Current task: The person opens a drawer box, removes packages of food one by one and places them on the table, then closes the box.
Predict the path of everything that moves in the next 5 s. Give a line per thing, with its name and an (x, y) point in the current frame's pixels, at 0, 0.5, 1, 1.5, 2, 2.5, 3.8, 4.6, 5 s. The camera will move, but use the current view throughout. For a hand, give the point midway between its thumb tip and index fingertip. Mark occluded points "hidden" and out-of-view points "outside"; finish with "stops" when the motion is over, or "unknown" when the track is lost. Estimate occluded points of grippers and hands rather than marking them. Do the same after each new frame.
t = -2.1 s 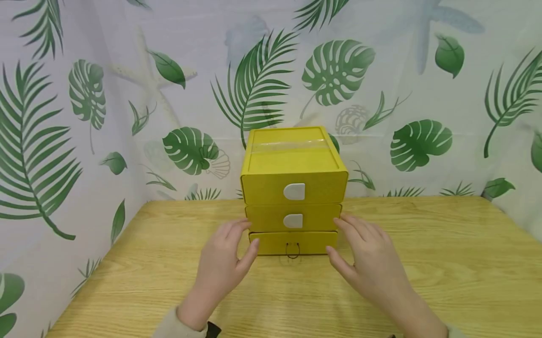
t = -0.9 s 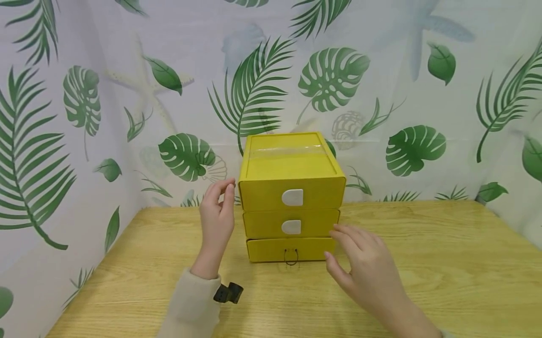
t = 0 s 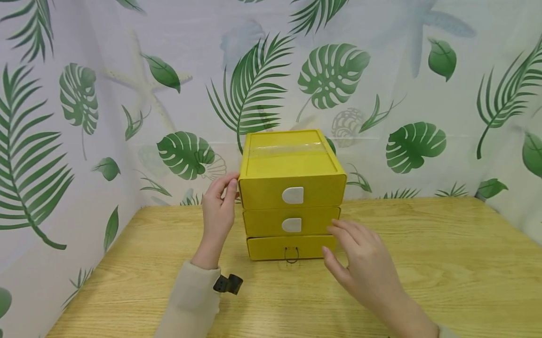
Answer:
yellow top drawer with white tab handle: (292, 192) (292, 192) (292, 192) (292, 192) (292, 192) (291, 191) (292, 192) (294, 199) (295, 202)
right hand: (329, 232) (323, 225) (305, 209) (295, 199) (293, 193) (290, 194) (293, 194) (296, 202) (298, 207)

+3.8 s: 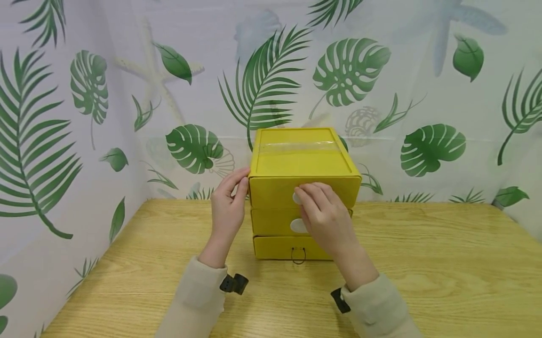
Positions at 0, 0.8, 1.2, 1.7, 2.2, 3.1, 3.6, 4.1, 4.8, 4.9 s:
yellow top drawer with white tab handle: (303, 192) (306, 200) (307, 203) (308, 210) (309, 218) (314, 231) (316, 235) (317, 238) (317, 246) (317, 246)
right hand: (304, 194) (308, 202) (310, 208) (311, 214) (311, 225) (318, 244) (318, 247) (318, 251) (319, 262) (319, 262)

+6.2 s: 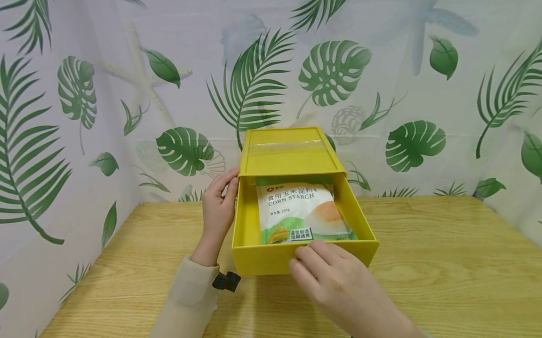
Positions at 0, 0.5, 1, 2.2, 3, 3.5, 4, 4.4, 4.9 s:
white and green corn starch bag: (302, 211) (302, 211) (302, 211) (302, 211) (297, 210) (287, 211) (285, 210) stops
right hand: (305, 257) (303, 261) (309, 249) (329, 207) (329, 214) (321, 214) (323, 214) (322, 220) (313, 218)

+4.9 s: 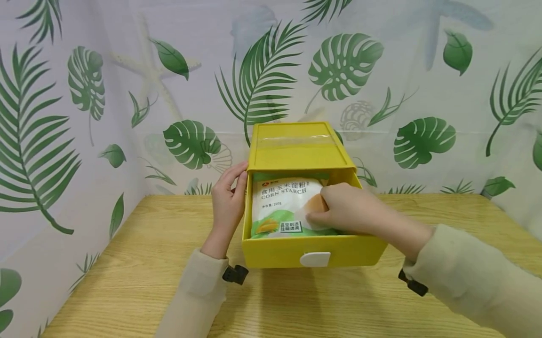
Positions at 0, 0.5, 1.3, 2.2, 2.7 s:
white and green corn starch bag: (292, 206) (292, 205) (293, 204) (313, 194) (351, 179)
right hand: (322, 214) (317, 212) (320, 203) (334, 183) (373, 170)

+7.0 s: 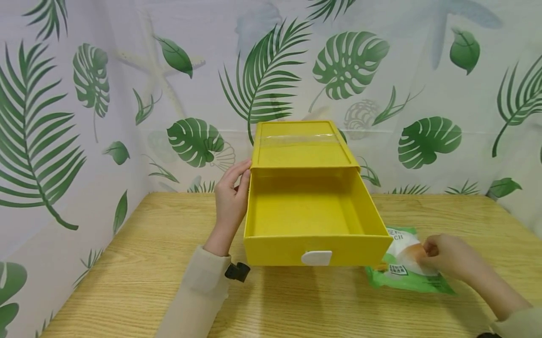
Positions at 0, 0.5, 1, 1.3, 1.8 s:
white and green corn starch bag: (406, 260) (403, 259) (398, 260) (397, 261) (394, 258)
right hand: (416, 250) (400, 259) (387, 274) stops

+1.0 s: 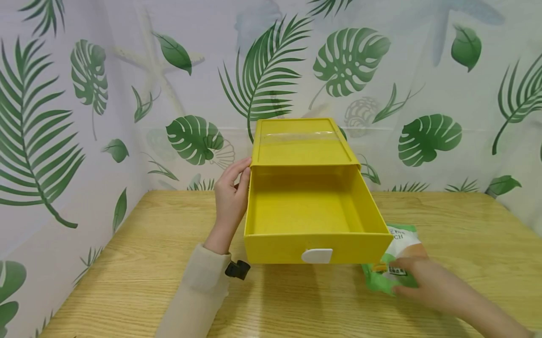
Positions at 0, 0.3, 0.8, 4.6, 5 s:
white and green corn starch bag: (398, 258) (397, 259) (394, 256) (385, 216) (388, 211)
right hand: (387, 271) (386, 274) (383, 272) (363, 205) (367, 198)

